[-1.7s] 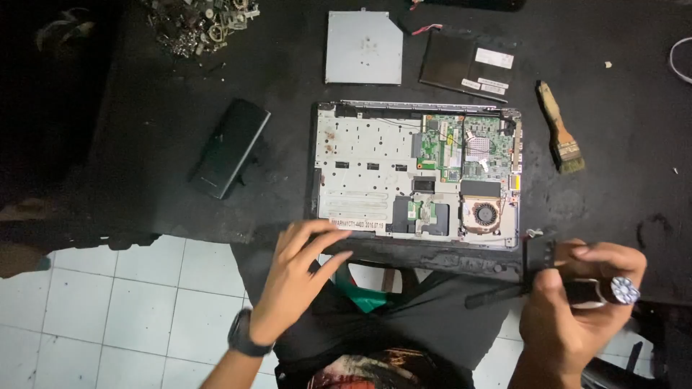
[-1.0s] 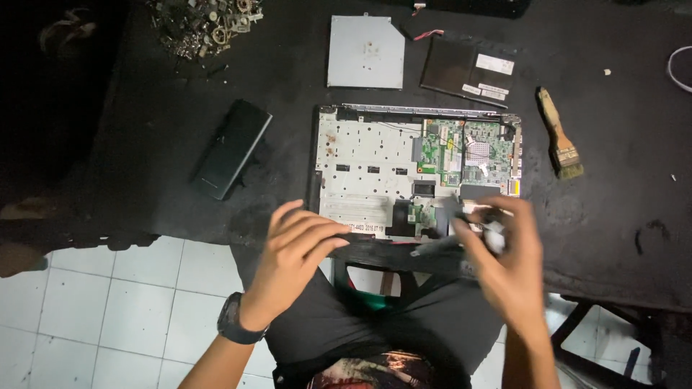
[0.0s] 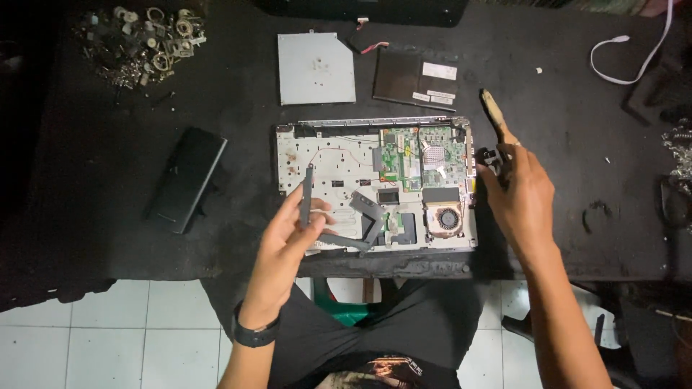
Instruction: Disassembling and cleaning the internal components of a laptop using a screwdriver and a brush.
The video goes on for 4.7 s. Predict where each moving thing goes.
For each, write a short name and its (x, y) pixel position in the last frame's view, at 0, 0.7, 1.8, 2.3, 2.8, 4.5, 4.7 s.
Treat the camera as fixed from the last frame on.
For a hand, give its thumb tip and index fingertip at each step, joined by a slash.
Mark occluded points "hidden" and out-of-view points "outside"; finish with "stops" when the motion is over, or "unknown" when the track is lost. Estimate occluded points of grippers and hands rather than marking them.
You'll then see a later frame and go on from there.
wooden-handled paint brush: (502, 128) (513, 110) (377, 206) (369, 258) (388, 211) (392, 254) (388, 259)
black and white screwdriver: (494, 162) (479, 180) stops
thin L-shaped black laptop speaker: (307, 211) (320, 210) (325, 203) (312, 202) (314, 205) (343, 212) (347, 214)
left hand: (319, 219)/(314, 178) (334, 232)/(319, 224) (325, 228)/(320, 211) (308, 225)/(303, 210) (310, 228)/(307, 217) (350, 257)/(355, 224) (351, 260)/(354, 216)
right hand: (481, 169)/(502, 149) (506, 114)/(521, 118) (380, 206)/(385, 197) (373, 261)/(376, 254) (395, 216)/(406, 203) (393, 263)/(405, 245) (389, 262)/(399, 245)

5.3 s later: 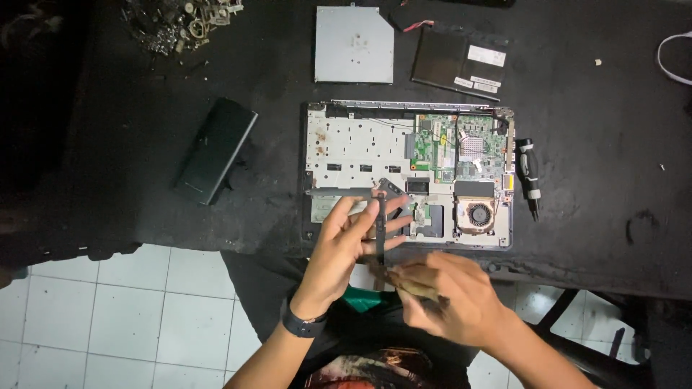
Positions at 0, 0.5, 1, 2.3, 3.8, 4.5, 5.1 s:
wooden-handled paint brush: (411, 285) (459, 254) (479, 214) (444, 223) (443, 236) (454, 227) (452, 238)
thin L-shaped black laptop speaker: (375, 197) (378, 215) (360, 211) (354, 202) stops
wide angled black laptop speaker: (393, 190) (393, 190) (393, 190) (408, 216) (402, 218) (396, 210) (386, 200)
left hand: (375, 208)/(386, 207) (386, 232)/(401, 237) (384, 254)/(370, 229) (393, 248)/(382, 240) (377, 245)/(371, 241) (379, 245)/(376, 238) (377, 237)/(381, 222)
right hand: (408, 286)/(412, 284) (466, 255)/(483, 240) (486, 211)/(492, 203) (448, 216)/(448, 214) (439, 227)/(438, 222) (450, 229)/(449, 226) (462, 233)/(462, 225)

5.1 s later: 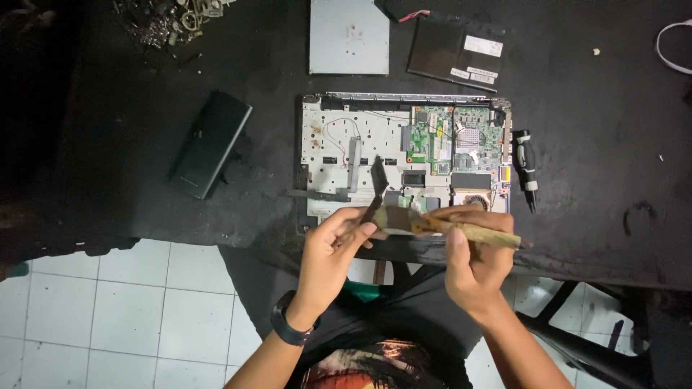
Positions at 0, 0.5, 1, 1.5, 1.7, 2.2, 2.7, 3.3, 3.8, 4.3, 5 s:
wooden-handled paint brush: (446, 226) (432, 230) (449, 188) (441, 194) (426, 210) (396, 221) (465, 220) (564, 160) (545, 176) stops
black and white screwdriver: (527, 168) (527, 168) (527, 168) (527, 168) (527, 168) (527, 168) (527, 168) (527, 168) (549, 155) (452, 253) (416, 259)
thin L-shaped black laptop speaker: (347, 193) (347, 193) (347, 193) (347, 193) (347, 193) (347, 193) (347, 193) (364, 191) stops
wide angled black laptop speaker: (378, 188) (351, 182) (369, 192) (389, 209) (390, 201) (388, 202) (390, 209) (382, 200) stops
left hand: (372, 227)/(375, 212) (355, 218)/(367, 215) (360, 231)/(371, 227) (360, 237)/(368, 227) (362, 237)/(368, 226) (356, 232)/(345, 242) (362, 234)/(348, 236) (348, 203)/(350, 188) (352, 205)/(358, 190) (360, 202)/(357, 187) (356, 200)/(357, 185)
right hand: (456, 222)/(456, 214) (437, 226)/(435, 217) (456, 191)/(456, 182) (436, 193)/(443, 186) (422, 208)/(424, 202) (393, 225)/(391, 221) (464, 216)/(467, 210) (554, 163)/(572, 148) (546, 165)/(547, 182) (441, 260)/(443, 241) (404, 263)/(408, 244)

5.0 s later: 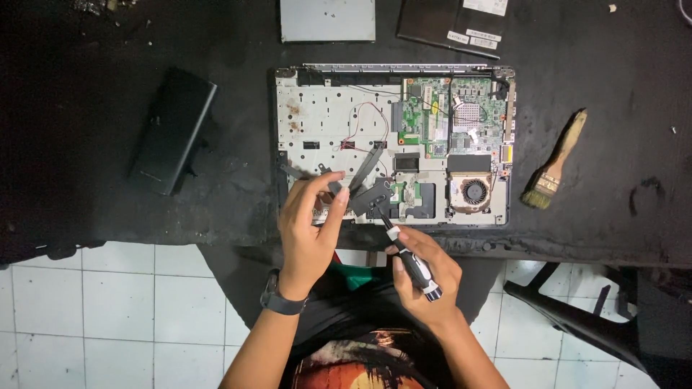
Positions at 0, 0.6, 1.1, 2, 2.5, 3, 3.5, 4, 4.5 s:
right hand: (397, 261)/(402, 240) (400, 260)/(406, 240) (409, 259)/(415, 241) (403, 256)/(408, 239) (404, 258)/(409, 239) (401, 257)/(405, 238) stops

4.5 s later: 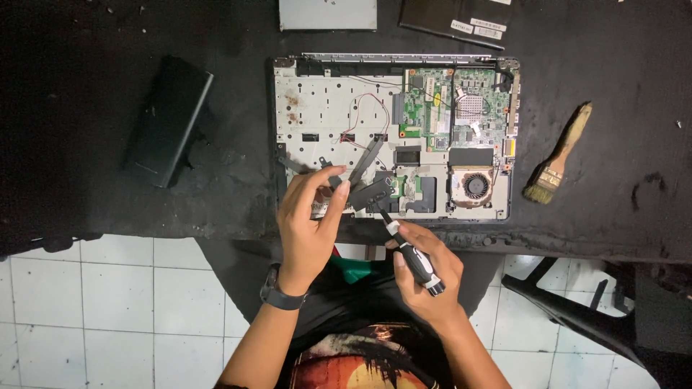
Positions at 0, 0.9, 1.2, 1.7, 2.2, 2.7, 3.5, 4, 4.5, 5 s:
right hand: (398, 257)/(404, 237) (395, 254)/(399, 236) (398, 249)/(404, 230) (409, 243)/(413, 227) (396, 249)/(401, 231) stops

